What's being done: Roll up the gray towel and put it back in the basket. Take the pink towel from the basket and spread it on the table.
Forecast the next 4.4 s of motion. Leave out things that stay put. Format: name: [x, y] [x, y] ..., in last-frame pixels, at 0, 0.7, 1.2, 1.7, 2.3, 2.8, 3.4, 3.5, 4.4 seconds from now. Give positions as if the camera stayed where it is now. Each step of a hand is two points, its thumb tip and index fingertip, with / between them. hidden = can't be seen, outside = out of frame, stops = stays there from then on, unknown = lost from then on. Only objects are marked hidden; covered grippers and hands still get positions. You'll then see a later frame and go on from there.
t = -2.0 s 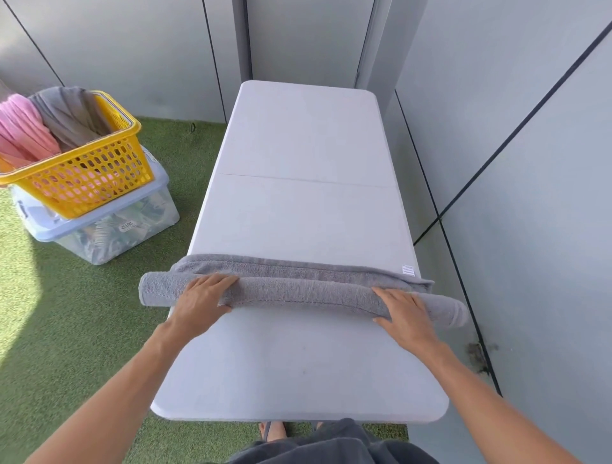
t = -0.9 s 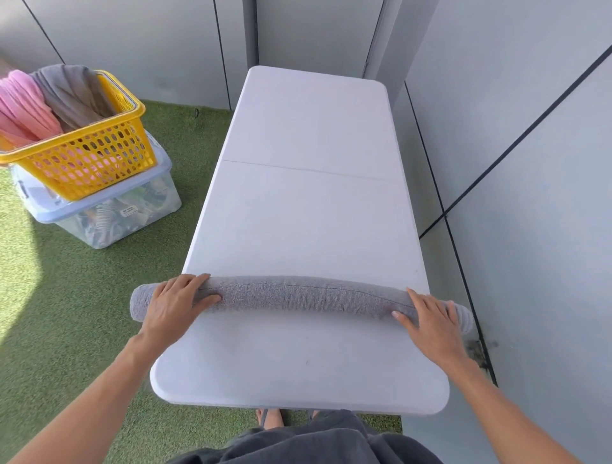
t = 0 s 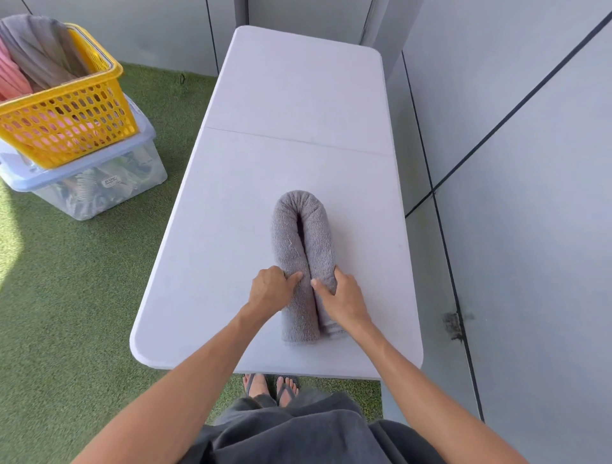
gray towel: [304, 256] [276, 249] [52, 206] outside outside [29, 100] [31, 112] stops
pink towel: [10, 75] [10, 75] [10, 75] [10, 75] [10, 75] [10, 75] [10, 75] outside outside
left hand: [300, 272]/[283, 292] [265, 262]/[250, 278] outside outside outside outside outside outside outside
right hand: [311, 281]/[325, 275] [264, 289]/[303, 259] [28, 235]/[94, 206] outside/[29, 107] outside [9, 111]/[47, 102] outside outside outside

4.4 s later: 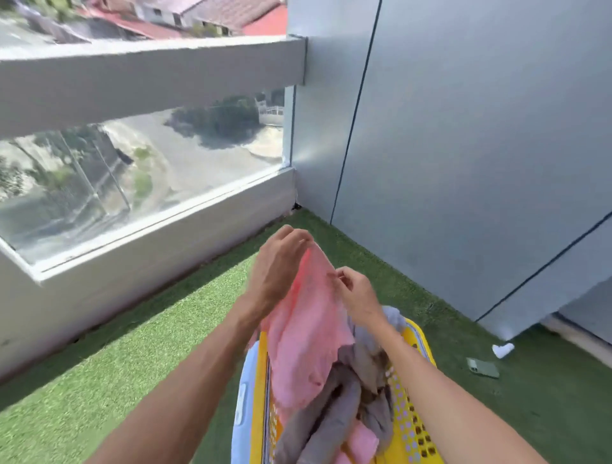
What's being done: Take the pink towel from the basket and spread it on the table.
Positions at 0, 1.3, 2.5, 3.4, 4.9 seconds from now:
pink towel: [306, 325] [379, 366] [437, 277] outside outside
left hand: [307, 240]/[310, 241] [348, 323]/[351, 324] [505, 178]/[509, 183] outside outside
right hand: [328, 273]/[329, 285] [420, 336]/[425, 346] [556, 238]/[550, 231] outside outside

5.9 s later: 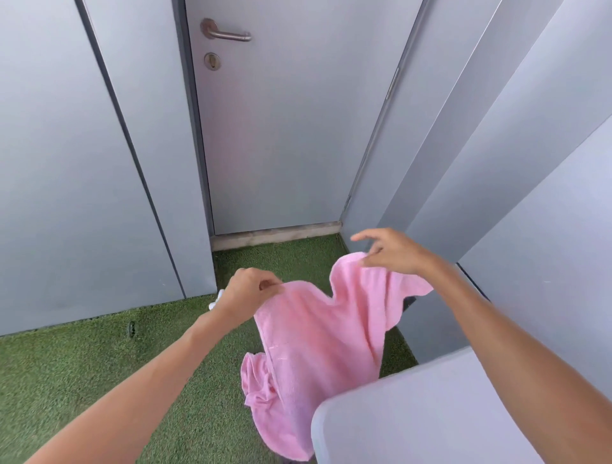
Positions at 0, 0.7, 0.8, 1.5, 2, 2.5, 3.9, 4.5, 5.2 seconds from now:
pink towel: [316, 344] [306, 371] [304, 380] [338, 353] [410, 354] [413, 363] [467, 448] outside outside
left hand: [284, 288]/[284, 286] [331, 299]/[331, 302] [345, 307]/[346, 311] [351, 295]/[350, 295] [336, 388]/[339, 372] [329, 406]/[332, 402] outside outside unknown
right hand: [360, 265]/[351, 244] [390, 337]/[390, 338] [374, 347]/[373, 331] [398, 338]/[414, 350] [498, 337]/[501, 339] [504, 332]/[496, 324] outside outside outside

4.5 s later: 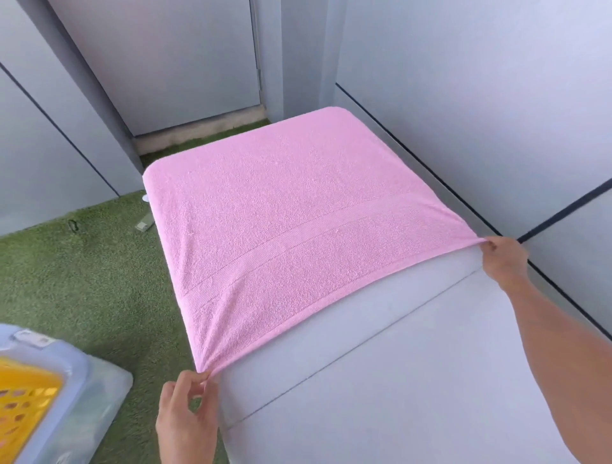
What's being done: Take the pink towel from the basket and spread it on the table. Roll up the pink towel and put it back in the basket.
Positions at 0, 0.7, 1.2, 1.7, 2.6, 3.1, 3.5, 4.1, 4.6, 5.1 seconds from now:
pink towel: [301, 220] [384, 342] outside outside outside outside outside outside outside outside
left hand: [220, 383]/[215, 382] outside outside outside outside outside outside outside outside outside
right hand: [488, 245]/[482, 244] outside/[609, 376] outside outside outside outside outside outside outside outside

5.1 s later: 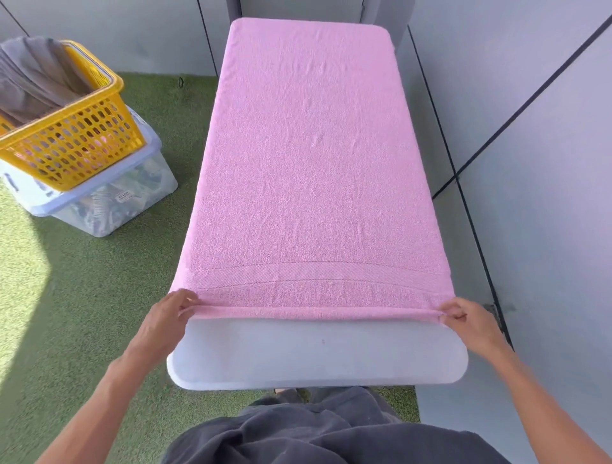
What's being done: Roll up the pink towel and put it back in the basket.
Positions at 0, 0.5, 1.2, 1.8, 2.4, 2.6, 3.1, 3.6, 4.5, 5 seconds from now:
left hand: [191, 310]/[197, 302] [198, 324]/[201, 307] [189, 306]/[190, 302] [187, 310]/[199, 303] [195, 325]/[200, 304] [188, 307]/[198, 296] [186, 300]/[193, 297] [193, 309]/[198, 293] [197, 300]/[202, 283] [190, 284]/[194, 279]
right hand: [442, 320]/[440, 315] [437, 326]/[436, 308] [435, 308]/[434, 304] [438, 312]/[437, 316] [426, 323]/[432, 303] [433, 311]/[432, 299] [435, 305]/[433, 299] [428, 306]/[428, 296] [424, 305]/[424, 288] [427, 291]/[423, 285]

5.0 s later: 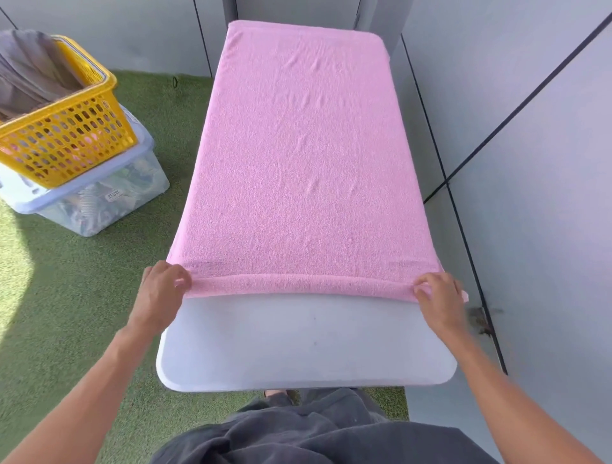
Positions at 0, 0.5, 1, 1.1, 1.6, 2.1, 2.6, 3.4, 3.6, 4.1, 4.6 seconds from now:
left hand: [181, 284]/[185, 279] [186, 294]/[191, 284] [189, 295]/[192, 286] [196, 306]/[196, 286] [192, 281]/[194, 267] [198, 288]/[203, 272] [199, 285]/[200, 279] [207, 286]/[207, 276] [207, 287]/[211, 268] [206, 273]/[206, 272] [208, 283]/[214, 272]
right hand: [418, 293]/[414, 288] [414, 300]/[412, 291] [414, 300]/[411, 294] [406, 309]/[409, 291] [416, 288]/[412, 279] [406, 299]/[407, 284] [406, 294]/[408, 288] [401, 295]/[405, 282] [403, 297]/[404, 281] [411, 281]/[410, 281] [408, 297]/[409, 293]

